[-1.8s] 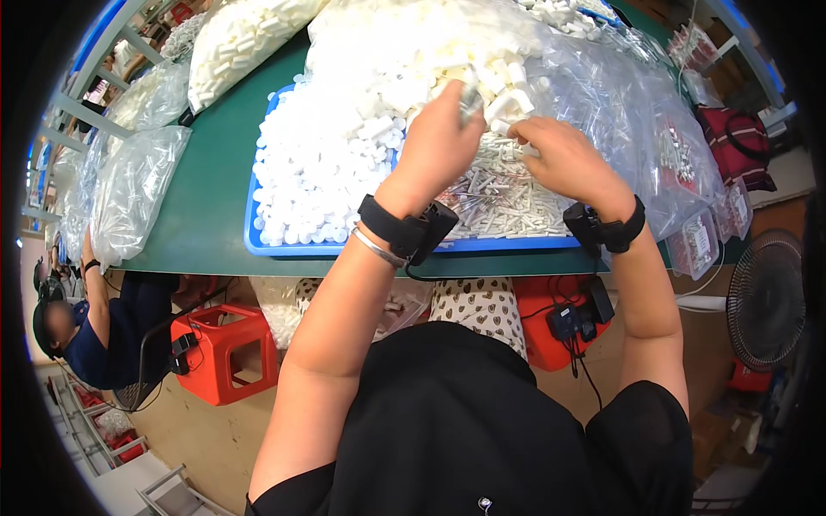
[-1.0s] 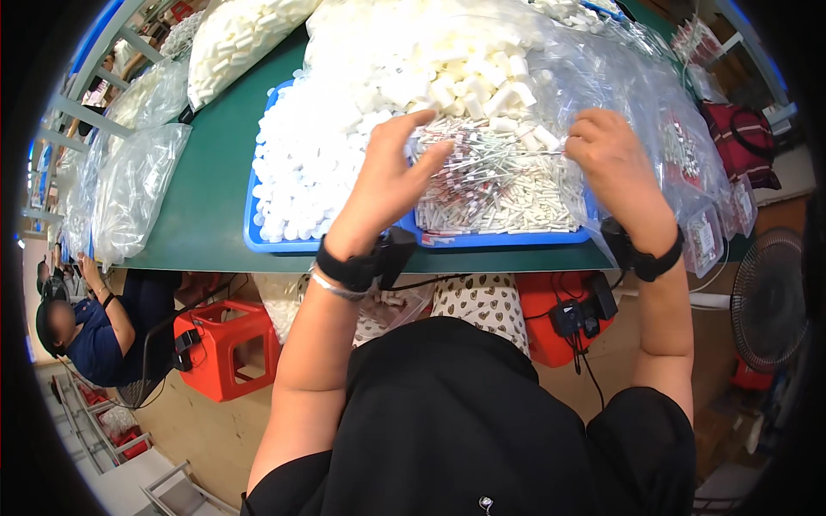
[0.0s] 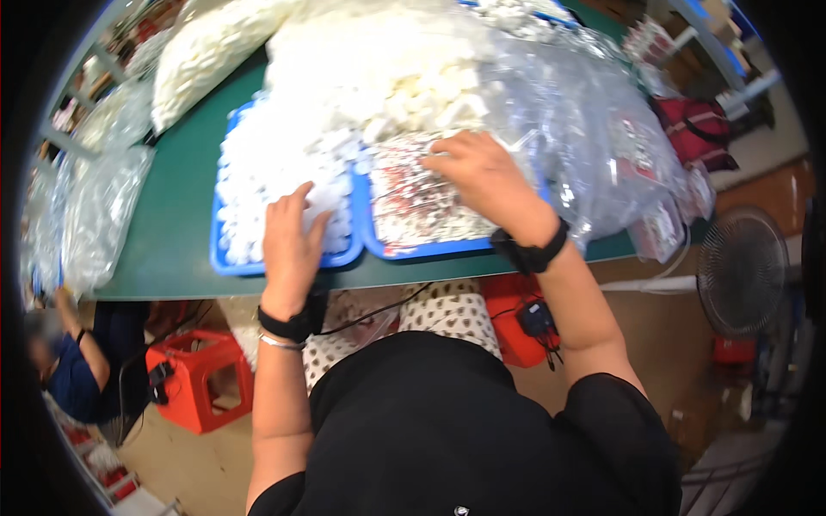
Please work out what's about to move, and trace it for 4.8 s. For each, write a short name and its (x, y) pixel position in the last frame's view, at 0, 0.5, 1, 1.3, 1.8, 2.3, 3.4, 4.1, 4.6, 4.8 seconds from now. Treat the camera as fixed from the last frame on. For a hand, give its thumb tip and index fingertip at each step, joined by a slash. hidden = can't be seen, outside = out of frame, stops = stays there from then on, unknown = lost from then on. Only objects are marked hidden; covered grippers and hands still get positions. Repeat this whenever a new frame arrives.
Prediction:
round translucent white cap: hidden hidden (313, 198) (373, 251) (384, 254) (384, 252) (396, 256) (369, 240) (370, 242) (383, 238)
small component with red and white wires: hidden hidden (446, 151) (435, 206) (420, 255) (418, 255) (405, 257) (392, 253) (394, 253) (407, 246)
left hand: (323, 215)/(313, 193) (317, 203)/(311, 194) (315, 201)/(314, 188) (354, 247)/(378, 241) (360, 243)/(397, 245) (365, 245)/(393, 243) (387, 259)/(405, 256) (348, 237)/(375, 234) (353, 243)/(375, 233) (369, 239)/(387, 228)
right hand: (457, 172)/(436, 163) (450, 154)/(443, 147) (454, 154)/(455, 143) (443, 214)/(444, 203) (431, 262)/(435, 254) (431, 261)/(437, 254) (419, 263)/(415, 256) (447, 213)/(435, 200) (462, 221)/(457, 217) (457, 218)/(454, 216)

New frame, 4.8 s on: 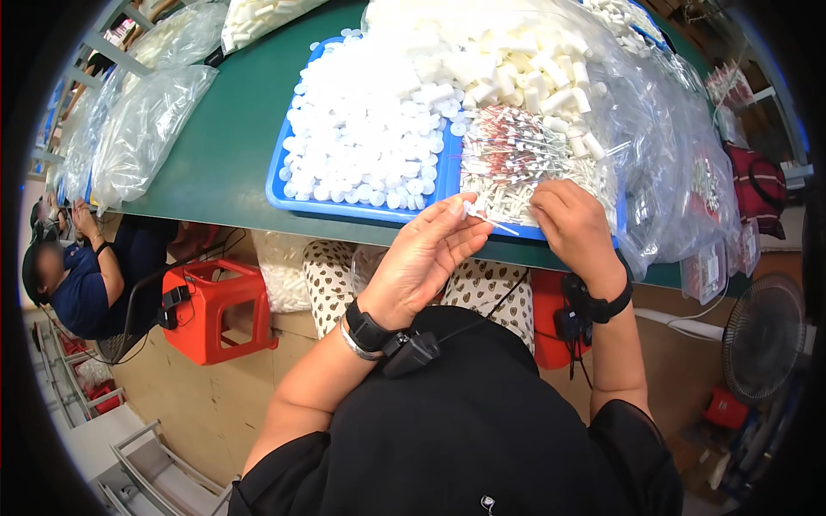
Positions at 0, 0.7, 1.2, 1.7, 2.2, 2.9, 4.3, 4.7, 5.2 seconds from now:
round translucent white cap: (467, 206) (463, 200) (459, 200) (485, 219) (470, 220) (472, 213) (483, 240) (467, 248) (441, 229)
small component with red and white wires: (490, 221) (489, 214) (486, 215) (494, 225) (486, 239) (489, 235) hidden (512, 276) (492, 238)
thin white sleeve: (533, 210) (521, 223) (516, 222) (501, 230) (492, 246) (496, 243) hidden hidden hidden
white plastic housing: hidden hidden hidden hidden (590, 139) (547, 181) (493, 251) (487, 259) (467, 234)
left hand: (455, 204)/(471, 197) (449, 197)/(466, 193) (445, 199)/(462, 194) (477, 222)/(488, 204) (456, 214)/(475, 210) (457, 206)/(483, 201) (488, 253)/(496, 229) (490, 255)/(491, 238) (459, 217)/(477, 223)
right hand: (542, 206)/(540, 203) (526, 227)/(531, 221) (524, 223)/(531, 219) (506, 223)/(496, 236) (596, 146)/(604, 146) (557, 201)/(552, 176) (504, 255)/(503, 248) (579, 169)/(592, 155) (527, 251)/(524, 222)

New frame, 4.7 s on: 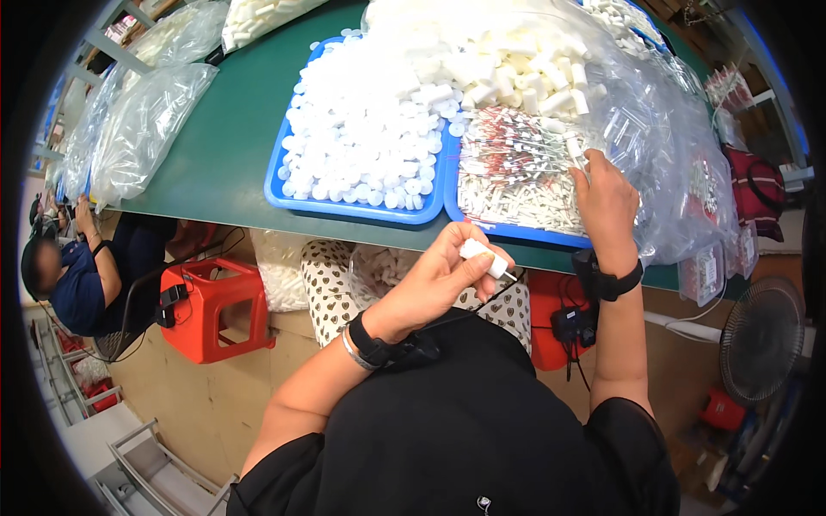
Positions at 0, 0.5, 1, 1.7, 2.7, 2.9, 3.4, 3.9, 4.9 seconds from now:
round translucent white cap: (466, 248) (440, 228) (451, 245) (462, 239) (444, 219) (444, 222) (420, 251) (404, 258) (412, 273)
small component with red and white wires: (510, 276) (490, 238) hidden hidden hidden hidden hidden hidden hidden
white plastic housing: (485, 259) (466, 234) (469, 246) (478, 244) (458, 229) (458, 232) (424, 259) (416, 266) (420, 282)
small clear plastic tube: hidden (506, 232) (500, 253) hidden hidden hidden hidden (436, 280) (425, 292)
left hand: (488, 255)/(490, 239) (458, 217)/(476, 224) (482, 256)/(483, 226) (454, 223)/(492, 212) (425, 207)/(465, 193) (421, 210)/(464, 198) (401, 229)/(447, 222) (380, 243)/(424, 232) (393, 265)/(427, 264)
right hand: (578, 171)/(591, 157) (526, 251)/(523, 223) (487, 262)/(491, 241) (476, 252)/(478, 233) (451, 241)/(459, 220) (449, 239)/(454, 225) (427, 247)/(419, 263) (423, 246)/(411, 280) (419, 264)/(403, 279)

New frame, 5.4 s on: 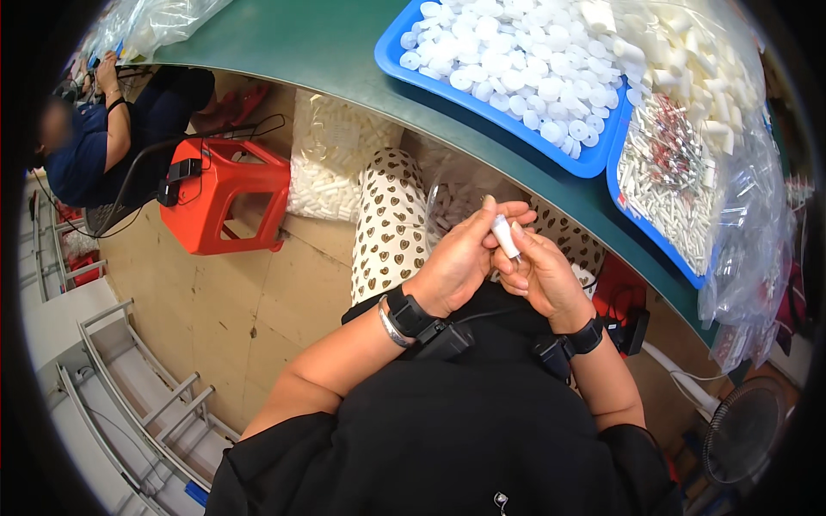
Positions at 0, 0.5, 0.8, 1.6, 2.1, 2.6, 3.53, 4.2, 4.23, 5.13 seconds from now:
round translucent white cap: (499, 222) (458, 207) hidden hidden hidden hidden hidden hidden hidden hidden
white plastic housing: (506, 239) (468, 212) hidden hidden hidden hidden hidden hidden hidden hidden
clear plastic bag of assembled parts: (460, 204) (460, 204) (472, 216) (462, 194) (459, 206) (500, 219) (463, 189) stops
round translucent white cap: hidden hidden hidden hidden hidden hidden (587, 106) (553, 200) (552, 200) (566, 211)
small component with red and white wires: hidden hidden hidden hidden hidden hidden (688, 148) (588, 225) stops
left hand: (486, 197)/(524, 210) (437, 178)/(429, 171) (460, 195)/(445, 170) (378, 182)/(380, 186) (381, 183)/(379, 180) (487, 157)/(488, 148) (592, 117)/(591, 103) (536, 171)/(569, 193) (536, 172)/(568, 193) (560, 198)/(574, 196)
right hand: (518, 224)/(488, 242) (468, 222)/(478, 216) (513, 188)/(520, 181) (585, 186)/(597, 178) (550, 197)/(553, 185) (517, 276)/(524, 266) (685, 158)/(693, 156) (599, 238)/(609, 228) stops

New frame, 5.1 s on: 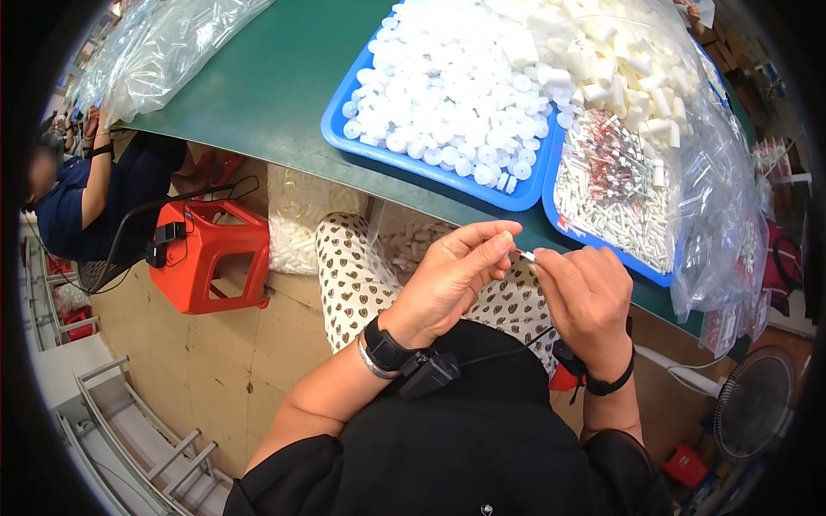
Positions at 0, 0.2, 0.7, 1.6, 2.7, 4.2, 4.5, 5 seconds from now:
round translucent white cap: (508, 244) (515, 247) (498, 233) (514, 211) (504, 227) (526, 262) (513, 246) (502, 245)
small component with red and white wires: (527, 255) (525, 252) (519, 252) (538, 227) (521, 249) hidden (541, 293) (550, 274)
thin white sleeve: hidden hidden hidden (568, 245) (526, 255) hidden hidden hidden
white plastic housing: hidden hidden hidden hidden (655, 160) (537, 277) (526, 265) (526, 259)
left hand: (498, 234)/(516, 229) (502, 242)/(526, 241) (481, 221)/(505, 222) (506, 203)/(520, 194) (494, 216)/(512, 213) (531, 276)/(542, 244) (525, 257)/(531, 238) (518, 237)/(532, 247)
right hand: (544, 266)/(546, 256) (532, 262)/(535, 264) (559, 243)/(564, 227) (570, 252)/(576, 246) (654, 168)/(665, 158) (556, 280)/(554, 272) (673, 211)/(687, 214) (670, 216)/(687, 202)

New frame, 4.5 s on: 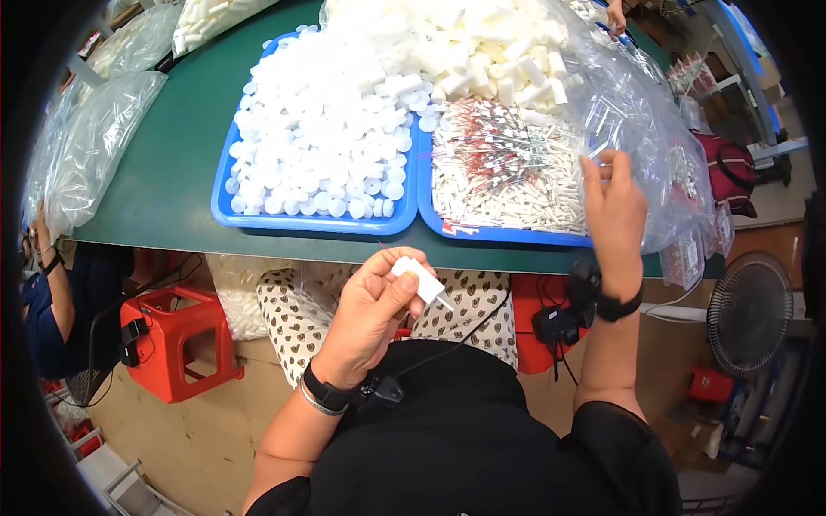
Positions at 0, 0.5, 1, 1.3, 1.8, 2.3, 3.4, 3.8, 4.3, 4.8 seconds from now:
round translucent white cap: (401, 267) (387, 271) (381, 270) (386, 275) (398, 277) (392, 279) (373, 282) (370, 296) hidden hidden
small component with red and white wires: (444, 303) (444, 284) (434, 271) hidden hidden hidden hidden hidden hidden hidden
white plastic housing: (421, 281) (414, 277) (406, 270) (406, 276) (418, 279) (403, 283) (385, 293) (375, 297) hidden hidden
small clear plastic tube: hidden (594, 176) (445, 276) (438, 279) hidden hidden hidden hidden hidden hidden
left hand: (414, 274)/(420, 252) (398, 260)/(419, 263) (398, 259)/(405, 257) (416, 276)/(416, 254) (397, 263)/(427, 232) (373, 259)/(415, 243) (343, 271)/(392, 248) (352, 284)/(392, 278) (354, 259)/(362, 254) (394, 196)/(395, 181)
right hand: (577, 170)/(595, 166) (576, 176)/(591, 155) (446, 290)/(444, 265) (433, 287)/(427, 265) (413, 289)/(410, 262) (396, 294)/(399, 269) (392, 278)/(375, 298) (371, 301)/(369, 292) (496, 208)/(496, 200) (506, 195)/(510, 182)

